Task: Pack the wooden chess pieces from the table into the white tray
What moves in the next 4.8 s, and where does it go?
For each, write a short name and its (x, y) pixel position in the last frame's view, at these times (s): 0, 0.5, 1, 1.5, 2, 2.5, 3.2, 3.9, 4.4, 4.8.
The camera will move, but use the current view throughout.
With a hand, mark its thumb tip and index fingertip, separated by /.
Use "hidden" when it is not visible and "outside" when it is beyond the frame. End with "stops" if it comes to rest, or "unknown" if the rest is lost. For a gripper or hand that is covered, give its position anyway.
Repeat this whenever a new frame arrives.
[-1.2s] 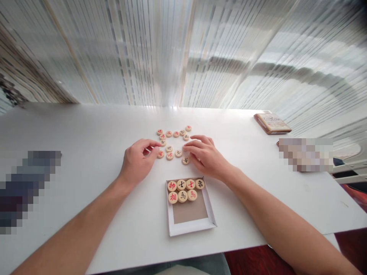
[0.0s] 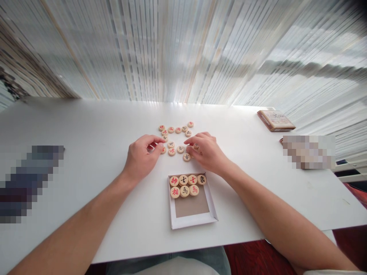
round wooden chess piece with black character: hidden (186, 148) (182, 155) (183, 157) (184, 157) stops
left hand: (161, 144)/(164, 144) (174, 151)/(175, 148) (183, 157)/(186, 153) (182, 159)/(189, 152) (187, 164)/(187, 150) (186, 169)/(190, 160) (188, 166)/(186, 154) (189, 170)/(191, 160) (186, 158)/(186, 156) (185, 159)/(188, 155)
right hand: (189, 148)/(184, 147) (187, 148)/(186, 145) (181, 158)/(185, 155) (183, 155)/(182, 153) (184, 164)/(179, 151) (182, 165)/(181, 161) (185, 167)/(179, 153) (184, 169)/(187, 163) (182, 165)/(178, 156) (180, 171)/(184, 160)

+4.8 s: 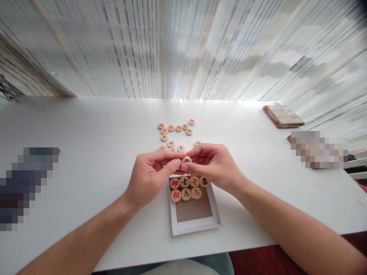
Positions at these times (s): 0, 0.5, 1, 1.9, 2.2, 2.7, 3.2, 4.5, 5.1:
round wooden chess piece with black character: (186, 161) (185, 160) (185, 154) (183, 155) (183, 153) (184, 153) (185, 156) (185, 158) (190, 161)
left hand: (186, 161)/(189, 157) (188, 162)/(189, 153) (185, 158)/(184, 152) (188, 160)/(186, 150) (186, 155)/(186, 149) (184, 152)/(185, 155) (190, 164)/(188, 150) (186, 159)/(189, 151) (192, 167)/(197, 155)
right hand: (181, 174)/(185, 161) (185, 160)/(181, 158) (184, 164)/(186, 152) (183, 157)/(178, 152) (185, 159)/(182, 151) (184, 163)/(185, 155) (183, 161)/(190, 161) (186, 158)/(185, 160) (183, 169)/(191, 165)

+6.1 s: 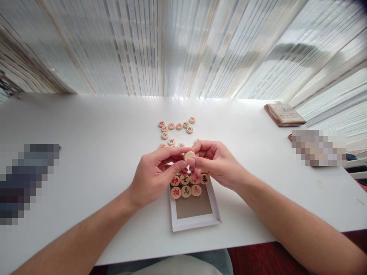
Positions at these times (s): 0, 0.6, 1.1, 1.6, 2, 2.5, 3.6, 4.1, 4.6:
left hand: (192, 163)/(195, 151) (191, 162)/(193, 151) (191, 163)/(194, 152) (190, 161)/(191, 150) (189, 161)/(192, 150) (189, 161)/(192, 151) (185, 156)/(192, 145) (185, 155)/(189, 143) (189, 162)/(187, 150)
right hand: (185, 168)/(189, 161) (189, 163)/(189, 159) (186, 167)/(190, 161) (192, 158)/(189, 157) (190, 160)/(188, 159) (188, 164)/(188, 160) (189, 163)/(185, 157) (188, 160)/(187, 155) (188, 165)/(179, 154)

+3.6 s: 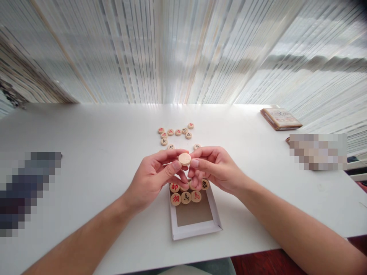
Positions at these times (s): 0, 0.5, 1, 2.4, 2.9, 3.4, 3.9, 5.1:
round wooden chess piece with black character: (185, 159) (186, 158) (184, 162) (206, 197) stops
left hand: (184, 162)/(191, 152) (184, 161)/(188, 150) (188, 168)/(186, 157) (183, 161)/(184, 166) (183, 160)/(184, 166) (180, 159)/(182, 165) (146, 136)/(149, 138) (158, 148)/(159, 148)
right hand: (187, 170)/(184, 163) (187, 167)/(186, 162) (187, 171)/(178, 161) (210, 202)/(206, 203) (209, 199)/(206, 199) (210, 199)/(206, 198) (205, 131)/(202, 136) (208, 132)/(204, 134)

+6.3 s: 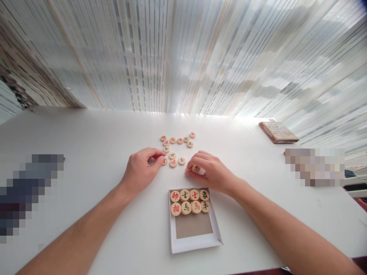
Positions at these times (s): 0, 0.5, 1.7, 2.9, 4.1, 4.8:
round wooden chess piece with black character: (188, 170) (184, 164) (191, 174) (190, 173) (192, 180) (194, 182)
left hand: (162, 157)/(165, 157) (177, 164)/(177, 158) (194, 183)/(193, 170) (196, 183)/(190, 167) (194, 187)/(198, 176) (192, 187)/(201, 179)
right hand: (188, 170)/(188, 171) (183, 165)/(184, 160) (187, 179)/(192, 173) (187, 183)/(189, 167) (187, 185)/(189, 177) (188, 199)/(195, 181)

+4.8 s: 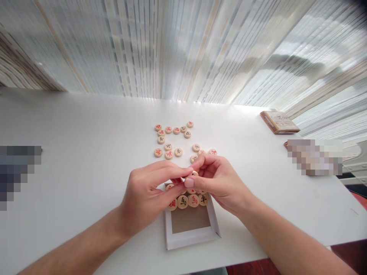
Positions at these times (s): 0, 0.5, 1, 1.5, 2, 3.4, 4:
round wooden chess piece with black character: (191, 178) (189, 175) (188, 173) (187, 169) stops
left hand: (189, 182)/(199, 174) (189, 182)/(195, 171) (184, 181)/(193, 166) (186, 177)/(193, 165) (186, 176)/(189, 162) (182, 172)/(188, 165) (180, 173)/(189, 171)
right hand: (184, 197)/(192, 175) (187, 178)/(183, 168) (190, 175)/(183, 161) (190, 170)/(187, 167) (185, 177)/(185, 161) (185, 177)/(187, 162) (184, 178)/(188, 165)

